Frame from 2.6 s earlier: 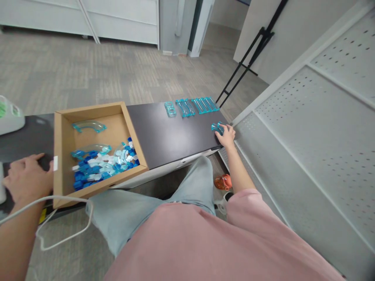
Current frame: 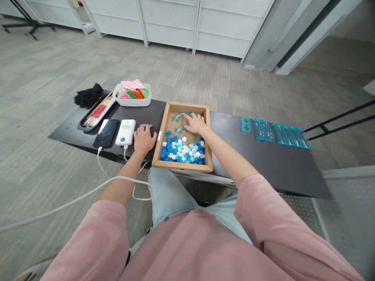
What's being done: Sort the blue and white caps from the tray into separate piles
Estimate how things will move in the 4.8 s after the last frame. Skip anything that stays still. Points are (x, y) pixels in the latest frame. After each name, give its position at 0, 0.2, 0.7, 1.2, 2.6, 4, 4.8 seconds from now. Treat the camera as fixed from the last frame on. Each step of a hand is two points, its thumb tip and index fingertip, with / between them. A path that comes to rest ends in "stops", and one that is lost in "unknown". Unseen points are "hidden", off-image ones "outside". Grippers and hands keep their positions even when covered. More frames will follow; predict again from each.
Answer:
curved clear blue tubes: (182, 125) (182, 127) (190, 131) (196, 130) stops
short clear blue tubes: (246, 126) (246, 126) (246, 126) (245, 125) (203, 112) (198, 120) (198, 120)
wavy clear blue tubes: (261, 130) (261, 130) (261, 130) (261, 130) (261, 130) (254, 128) (218, 123)
wavy clear blue tube: (269, 131) (269, 131) (269, 131) (269, 131) (269, 131) (264, 128) (246, 132)
right hand: (184, 126)/(183, 115) (178, 127)/(181, 114) (186, 134)/(186, 131) (235, 126)/(243, 118) (201, 118)/(201, 112) (249, 137)/(254, 133) unknown

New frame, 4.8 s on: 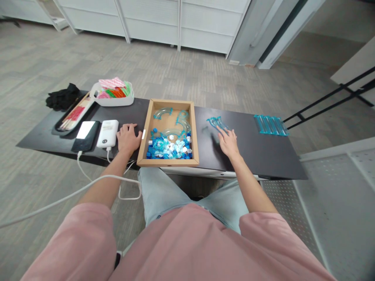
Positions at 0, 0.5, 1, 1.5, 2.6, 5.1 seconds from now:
wavy clear blue tubes: (204, 118) (181, 116) (174, 121) hidden hidden hidden
wavy clear blue tube: (231, 124) (219, 128) (219, 125) (177, 120) hidden hidden
straight clear blue tubes: (263, 124) (263, 124) (263, 124) (263, 124) (254, 127) hidden
straight clear blue tube: (271, 125) (271, 125) (271, 125) (271, 125) (271, 125) (231, 126)

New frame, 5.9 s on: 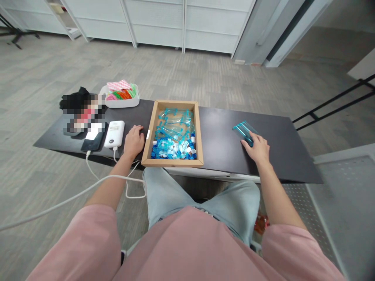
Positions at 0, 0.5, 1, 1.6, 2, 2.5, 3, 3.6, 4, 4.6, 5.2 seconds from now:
straight clear blue tube: (243, 134) (238, 126) (178, 121) hidden hidden hidden hidden hidden hidden hidden hidden
straight clear blue tube: (249, 130) (249, 130) (249, 130) (233, 130) (177, 135) hidden hidden hidden hidden hidden hidden
left hand: (142, 134)/(144, 127) (142, 134)/(145, 128) (143, 134)/(146, 128) (143, 134)/(145, 128) (142, 134)/(145, 128) (142, 133)/(143, 127) (139, 124)/(141, 122) (154, 126)/(151, 123) (152, 123)/(152, 122) (145, 130)/(148, 123) (146, 130)/(149, 122)
right hand: (243, 140)/(245, 132) (240, 134)/(237, 128) (184, 119)/(182, 110) (235, 134)/(234, 126) (198, 138)/(185, 138) (248, 145)/(248, 138) (249, 144)/(251, 139) stops

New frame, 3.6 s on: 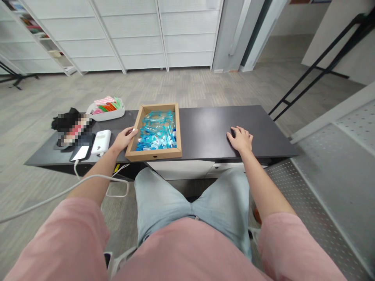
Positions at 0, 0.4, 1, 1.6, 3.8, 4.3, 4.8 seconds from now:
left hand: (138, 130)/(137, 128) (137, 128)/(137, 128) (131, 136)/(135, 130) stops

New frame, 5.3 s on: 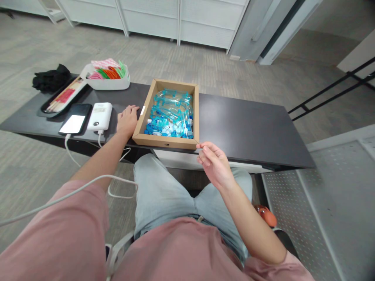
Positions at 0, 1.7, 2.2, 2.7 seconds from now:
right hand: (202, 145)/(202, 148) (285, 120)/(291, 115) (282, 117)/(289, 114) (280, 106)/(283, 108)

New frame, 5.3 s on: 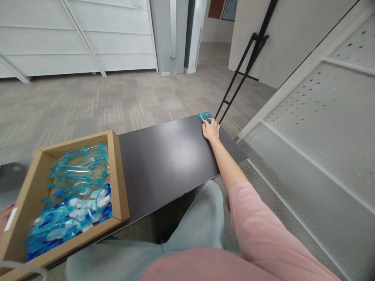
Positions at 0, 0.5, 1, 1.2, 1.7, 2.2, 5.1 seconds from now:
straight clear blue tube: hidden hidden hidden hidden (79, 163) (66, 153) (197, 119)
right hand: (204, 124)/(202, 121) (204, 122)/(205, 118) (181, 132)/(189, 134) (133, 151)/(146, 149) (87, 170)/(84, 162) (74, 162)/(72, 154) (196, 122)/(198, 117)

